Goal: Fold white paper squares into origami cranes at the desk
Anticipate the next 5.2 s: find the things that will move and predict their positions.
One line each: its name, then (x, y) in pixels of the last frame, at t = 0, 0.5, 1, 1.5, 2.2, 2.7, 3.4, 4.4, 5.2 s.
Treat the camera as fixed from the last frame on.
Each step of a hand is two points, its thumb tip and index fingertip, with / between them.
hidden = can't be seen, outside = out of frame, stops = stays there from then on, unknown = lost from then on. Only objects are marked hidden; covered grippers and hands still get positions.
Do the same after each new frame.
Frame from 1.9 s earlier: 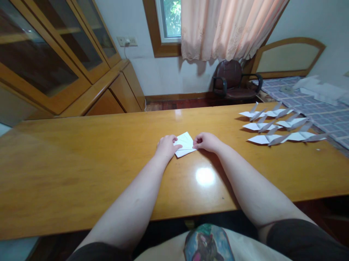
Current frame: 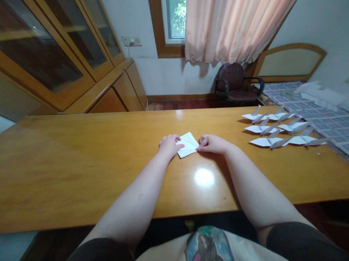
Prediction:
partly folded white paper square: (187, 145) (187, 145) (187, 142) (185, 146) (189, 139) (188, 136) (189, 140) (191, 143) (194, 142)
left hand: (183, 146)/(180, 141) (183, 146)/(180, 141) (188, 149)/(188, 149) (177, 151)/(177, 151) (193, 154)/(193, 146) (185, 145)/(186, 143) (185, 147)/(187, 145) (189, 151)/(191, 148) (191, 151)/(196, 144)
right hand: (197, 150)/(202, 152) (195, 143)/(193, 143) (192, 148)/(189, 147) (193, 149)/(189, 147) (194, 142)/(193, 142) (200, 136)/(193, 132) (194, 146)/(192, 146) (194, 142)/(193, 139) (198, 138)/(197, 137)

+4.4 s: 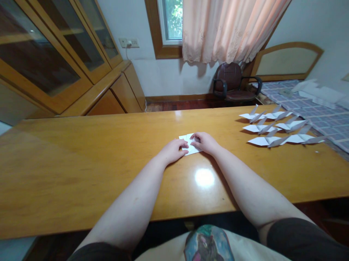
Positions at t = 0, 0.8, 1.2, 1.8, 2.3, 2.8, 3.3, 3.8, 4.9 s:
left hand: (187, 152)/(189, 149) (190, 152)/(194, 145) (190, 153)/(195, 144) (189, 152)/(196, 145) (188, 151)/(194, 143) (187, 150)/(194, 148) (180, 149)/(188, 152) (177, 151)/(184, 156) (185, 153)/(186, 154)
right hand: (192, 143)/(191, 139) (196, 138)/(196, 138) (199, 135)/(197, 136) (200, 139)/(197, 138) (197, 141)/(195, 137) (200, 139)/(195, 139) (194, 142)/(195, 139) stops

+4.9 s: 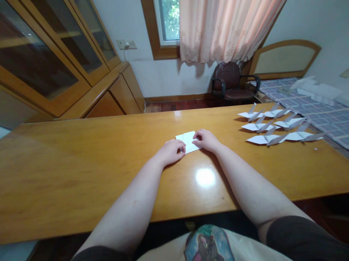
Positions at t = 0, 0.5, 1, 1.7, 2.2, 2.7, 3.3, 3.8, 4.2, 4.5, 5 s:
partly folded white paper square: (188, 142) (188, 142) (188, 143) (188, 142) (188, 143) (188, 143) (191, 145) (190, 140) (189, 136) (186, 136) (185, 136)
left hand: (184, 153)/(185, 154) (183, 152)/(185, 154) (182, 153)/(187, 153) (180, 153)/(187, 150) (180, 149)/(186, 145) (186, 151)/(179, 137) (185, 151)/(184, 134) (179, 141)/(183, 139) (177, 143)/(183, 137) (183, 150)/(183, 139) (180, 149)/(179, 146)
right hand: (193, 142)/(194, 139) (193, 142)/(194, 139) (193, 142)/(194, 139) (193, 142)/(194, 139) (193, 142)/(194, 139) (192, 145)/(193, 130) (192, 147)/(191, 135) (194, 138)/(194, 138) (197, 137)/(193, 137) (192, 148)/(188, 137) (192, 141)/(190, 139)

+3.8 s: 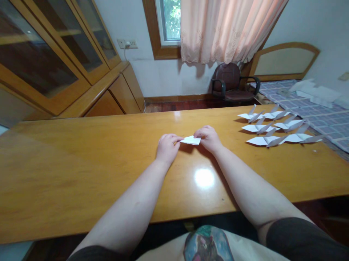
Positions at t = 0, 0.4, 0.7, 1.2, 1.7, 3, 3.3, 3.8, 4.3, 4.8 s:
left hand: (179, 141)/(183, 140) (177, 143)/(183, 138) (183, 150)/(183, 139) (179, 149)/(179, 146) (181, 147)/(181, 149) (201, 165)/(196, 149) (196, 161)/(191, 145) (203, 169)/(198, 151) (201, 166)/(193, 148) (195, 160)/(190, 144)
right hand: (194, 138)/(194, 139) (196, 138)/(193, 138) (191, 149)/(188, 138) (192, 142)/(190, 140) (194, 139)/(196, 141) stops

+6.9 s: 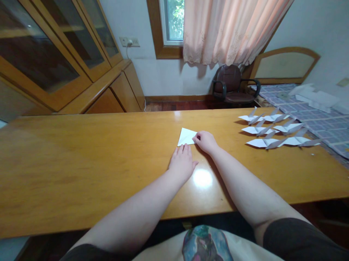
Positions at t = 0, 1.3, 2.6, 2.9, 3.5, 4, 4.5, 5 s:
left hand: (197, 161)/(190, 146) (196, 157)/(190, 144) (195, 157)/(190, 144) (195, 157)/(191, 144) (192, 153)/(191, 145) (185, 150)/(186, 145) (177, 150)/(179, 147) (180, 146)/(181, 145)
right hand: (194, 138)/(196, 140) (194, 138)/(197, 140) (199, 142)/(197, 136) (205, 141)/(199, 136) (194, 141)/(193, 141) stops

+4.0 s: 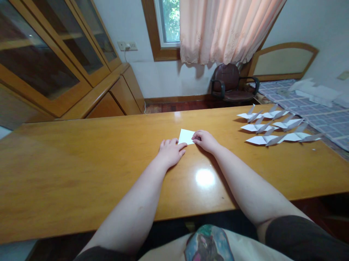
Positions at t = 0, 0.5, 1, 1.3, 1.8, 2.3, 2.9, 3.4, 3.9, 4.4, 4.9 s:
partly folded white paper square: (186, 137) (185, 138) (186, 137) (187, 138) (185, 141) (185, 142) stops
left hand: (185, 150)/(186, 145) (177, 150)/(180, 147) (180, 146)/(181, 145) (186, 153)/(188, 148) (183, 147)/(181, 140) (181, 146)/(183, 145) (177, 147)/(184, 144) (187, 152)/(185, 152) (183, 147)/(180, 152) (182, 147)/(181, 149) (179, 144)/(179, 147)

